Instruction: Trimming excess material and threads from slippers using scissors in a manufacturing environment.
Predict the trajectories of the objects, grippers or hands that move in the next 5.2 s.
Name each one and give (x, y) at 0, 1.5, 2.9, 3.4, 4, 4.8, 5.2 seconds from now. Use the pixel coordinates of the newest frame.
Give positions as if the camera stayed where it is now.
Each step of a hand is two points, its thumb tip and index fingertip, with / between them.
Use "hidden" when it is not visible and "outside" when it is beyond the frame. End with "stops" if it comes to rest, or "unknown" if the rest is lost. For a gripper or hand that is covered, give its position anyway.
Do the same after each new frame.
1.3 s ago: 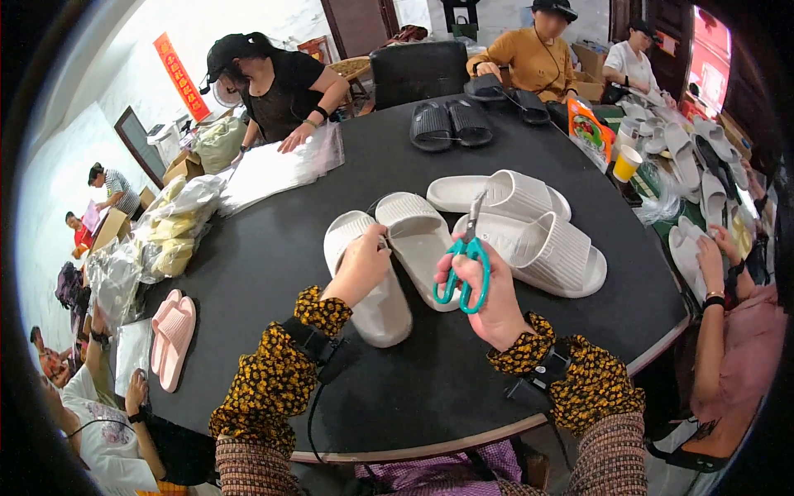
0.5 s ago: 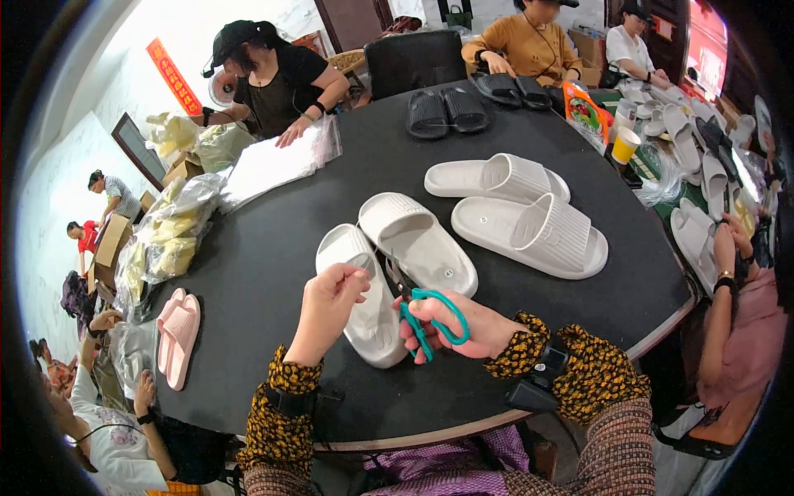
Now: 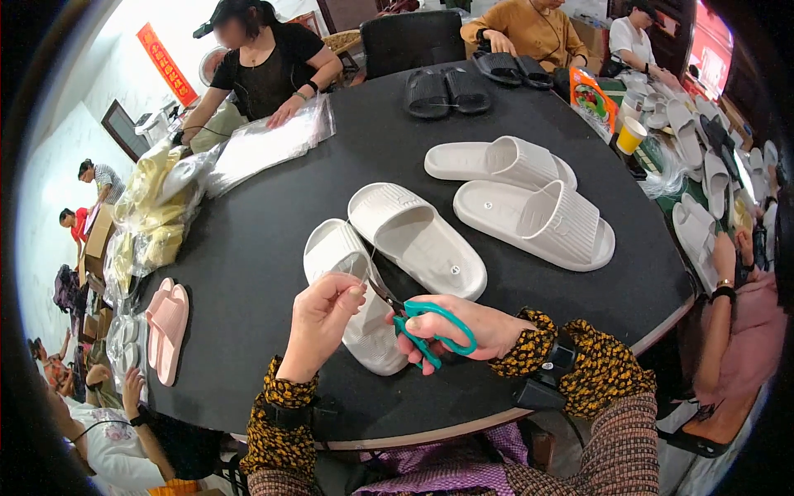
teal-handled scissors: (412, 317) (432, 300) (437, 306) (444, 260) (436, 263) (426, 285) (441, 290)
light grey ribbed slipper: (356, 298) (356, 298) (356, 298) (356, 298) (352, 291) (318, 278) (317, 272)
light grey ribbed slipper: (416, 241) (416, 241) (416, 241) (416, 241) (416, 241) (361, 325) (360, 321)
thin plastic tag thread: (370, 263) (203, 413) hidden hidden hidden hidden hidden
left hand: (355, 289)/(360, 290) (198, 433)/(207, 443) (298, 458)/(301, 451) (336, 362)/(333, 331) (379, 280)/(363, 249) (318, 304)/(311, 299) (330, 299)/(319, 304)
right hand: (406, 321)/(404, 335) (424, 296)/(414, 297) (428, 303)/(416, 301) (439, 260)/(424, 255) (425, 273)/(414, 250) (421, 301)/(423, 270) (443, 309)/(444, 279)

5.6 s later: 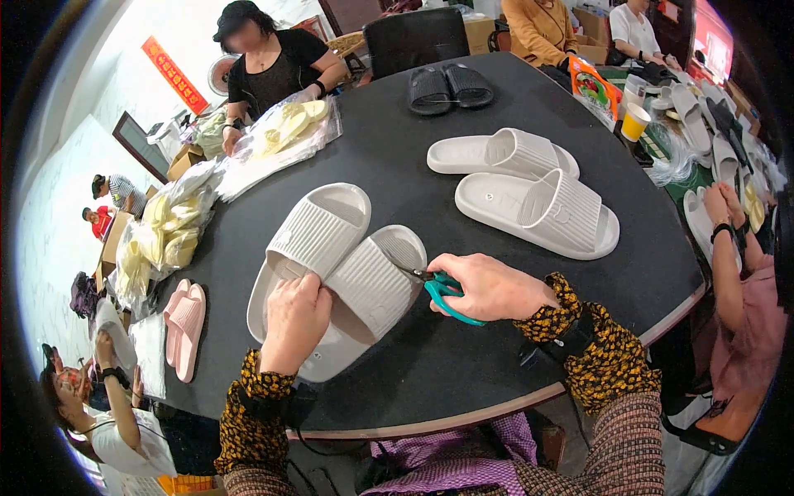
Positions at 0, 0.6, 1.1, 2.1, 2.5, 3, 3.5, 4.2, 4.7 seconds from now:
teal-handled scissors: (435, 284) (433, 270) (435, 263) (447, 243) (451, 244) (467, 228) (487, 221) (455, 267) (458, 263)
light grey ribbed slipper: (308, 250) (332, 254) (339, 249) (356, 271) (356, 276) (284, 268) (280, 269) (288, 248) (294, 214)
light grey ribbed slipper: (366, 298) (390, 319) (397, 319) (387, 322) (390, 326) (393, 305) (386, 248) (364, 258) (371, 240)
left hand: (322, 289)/(314, 295) (338, 309)/(334, 316) (345, 308)/(341, 311) (321, 295)/(316, 279) (332, 301)/(318, 290) (275, 297)/(278, 301) (298, 303)/(294, 299) (335, 294)/(329, 279) (338, 265)/(336, 258)
right hand: (436, 303)/(436, 275) (434, 288)/(433, 253) (433, 276)/(430, 245) (436, 263)/(439, 232) (439, 265)/(443, 235) (451, 243)/(449, 217) (472, 216)/(475, 204) (439, 260)/(433, 254) (438, 251)/(437, 242)

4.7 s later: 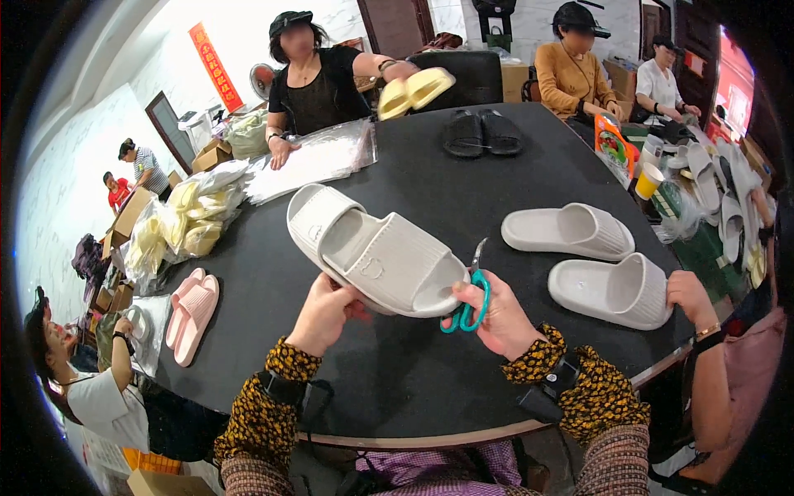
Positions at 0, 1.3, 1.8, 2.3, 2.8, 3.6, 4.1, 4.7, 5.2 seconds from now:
teal-handled scissors: (473, 295) (499, 279) (483, 281) (519, 251) (504, 267) (465, 274) (435, 291) (429, 325) (432, 324)
light grey ribbed slipper: (329, 228) (505, 207) stops
light grey ribbed slipper: (397, 264) (556, 243) stops
pink ribbed slipper: (196, 319) (196, 319) (189, 329) (209, 313) (269, 299) (351, 299) (353, 297) (354, 272) (362, 283)
pink ribbed slipper: (181, 299) (181, 299) (181, 299) (182, 315) (218, 288) (337, 256) (340, 252) (312, 238) (325, 242)
left hand: (362, 282)/(360, 276) (491, 257)/(494, 247) (206, 294)/(204, 291) (209, 301)/(209, 294) (299, 286)/(299, 268) (332, 305)/(322, 279) (331, 275)/(339, 250) (344, 306)/(321, 253) (354, 318)/(334, 262)
right hand: (458, 282)/(456, 274) (485, 269)/(491, 246) (472, 269)/(470, 258) (518, 230)/(513, 234) (490, 257)/(495, 238) (451, 278)/(452, 260) (419, 312)/(420, 285) (423, 347)/(431, 306) (426, 340)/(429, 304)

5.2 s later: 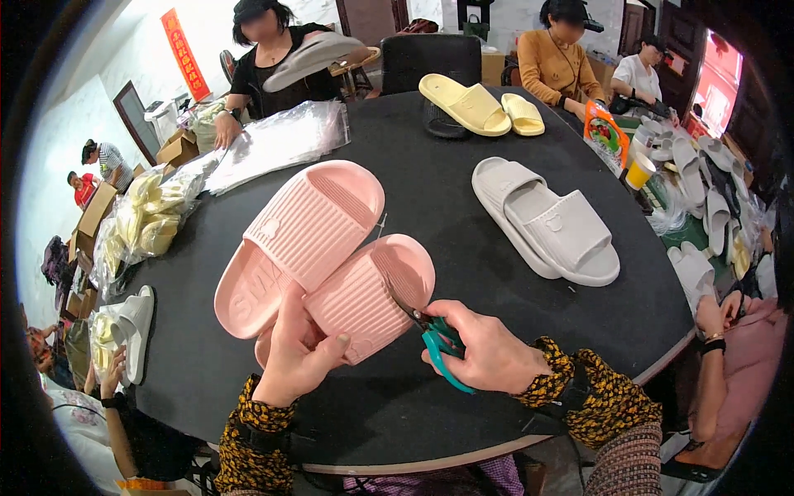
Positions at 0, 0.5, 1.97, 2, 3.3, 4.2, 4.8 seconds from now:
teal-handled scissors: (434, 335) (438, 332) (459, 307) (458, 308) (459, 308) (458, 312) (438, 353)
pink ribbed slipper: (360, 301) (358, 324) (368, 341) (368, 341) (370, 333) (387, 334) (373, 340)
pink ribbed slipper: (301, 242) (317, 246) (347, 257) (347, 257) (347, 262) (356, 271) (357, 272)
left hand: (342, 335)/(312, 264) (351, 345)/(333, 278) (361, 362)/(361, 313) (361, 362)/(362, 314) (353, 343)/(333, 276) (359, 339)/(356, 291) (284, 290)/(280, 278)
right hand: (428, 355)/(429, 312) (431, 349)/(435, 307) (447, 332)/(459, 277) (448, 331)/(459, 277) (444, 324)/(453, 280) (446, 327)/(451, 280) (426, 375)/(413, 328)

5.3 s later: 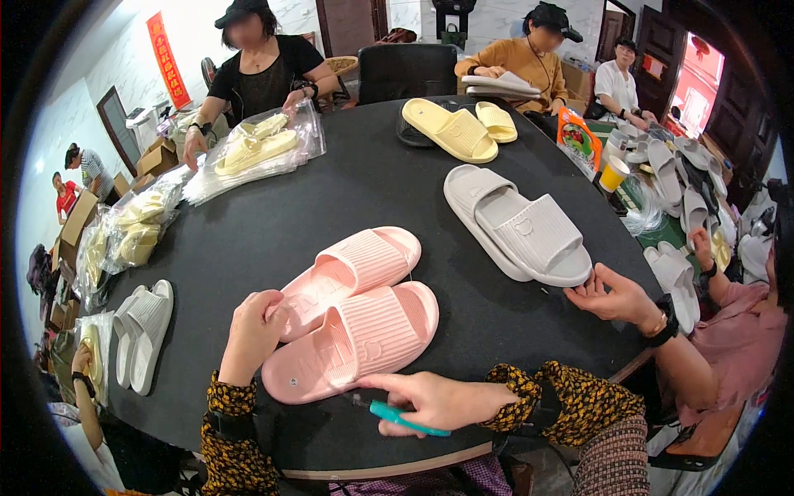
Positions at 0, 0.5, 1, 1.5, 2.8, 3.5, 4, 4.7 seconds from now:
teal-handled scissors: (391, 414) (430, 307) (413, 337) (422, 298) (453, 311) (437, 316) (426, 312) (420, 304)
pink ribbed slipper: (352, 341) (395, 293) (445, 268) (469, 262) (557, 262) stops
pink ribbed slipper: (347, 275) (351, 259) (373, 264) (388, 252) (497, 239) stops
light grey ribbed slipper: (151, 335) (151, 335) (151, 335) (151, 335) (141, 335) (227, 307) (327, 336) (312, 319)
light grey ribbed slipper: (128, 331) (128, 331) (128, 331) (128, 331) (128, 331) (180, 299) (287, 266) (289, 256)
left hand: (282, 308)/(279, 298) (315, 325)/(313, 308) (322, 319)/(320, 292) (375, 302)/(366, 273) (162, 303)/(150, 297) (263, 288)/(261, 274) (326, 329)/(323, 307) (288, 282)/(274, 265)
right hand: (383, 430)/(356, 389) (417, 324)/(416, 289) (401, 359)/(391, 313) (413, 316)/(404, 282) (435, 320)/(426, 291) (428, 331)/(418, 298) (418, 326)/(410, 296) (410, 317)/(397, 291)

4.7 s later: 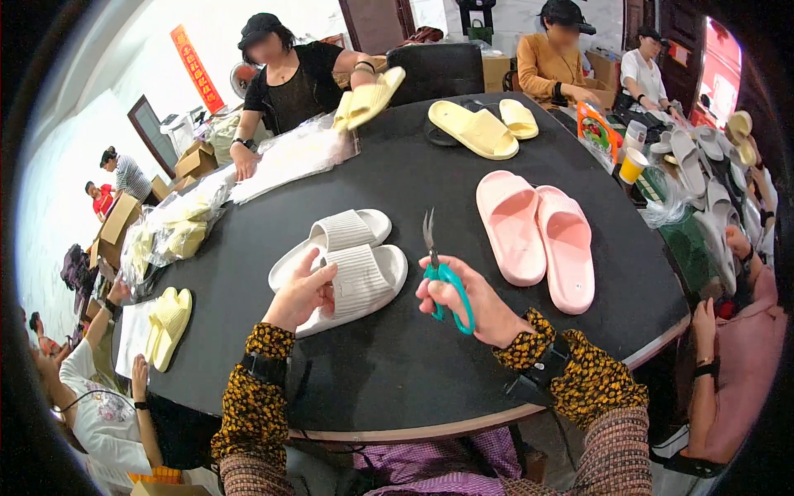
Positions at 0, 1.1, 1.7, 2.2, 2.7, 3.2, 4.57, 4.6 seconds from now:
teal-handled scissors: (440, 278) (418, 311) (415, 313) (416, 304) (415, 306) (420, 288) (430, 277) (430, 277)
light grey ribbed slipper: (351, 285) (323, 267) (335, 277) (341, 279) (343, 283) (341, 285) (349, 296) (350, 296)
light grey ribbed slipper: (333, 242) (295, 241) (304, 246) (308, 246) (315, 244) (319, 240) (341, 240) (341, 240)
left hand: (331, 265)/(318, 252) (314, 281)/(306, 256) (337, 302)/(312, 267) (339, 306)/(315, 270) (342, 314)/(320, 273) (341, 314)/(324, 271) (352, 332)/(350, 287) (352, 332)/(350, 287)
right hand: (430, 287)/(422, 268) (411, 331)/(416, 295) (409, 329)/(412, 296) (410, 319)/(414, 290) (411, 319)/(413, 289) (413, 306)/(420, 270) (417, 293)/(428, 254) (417, 292)/(429, 253)

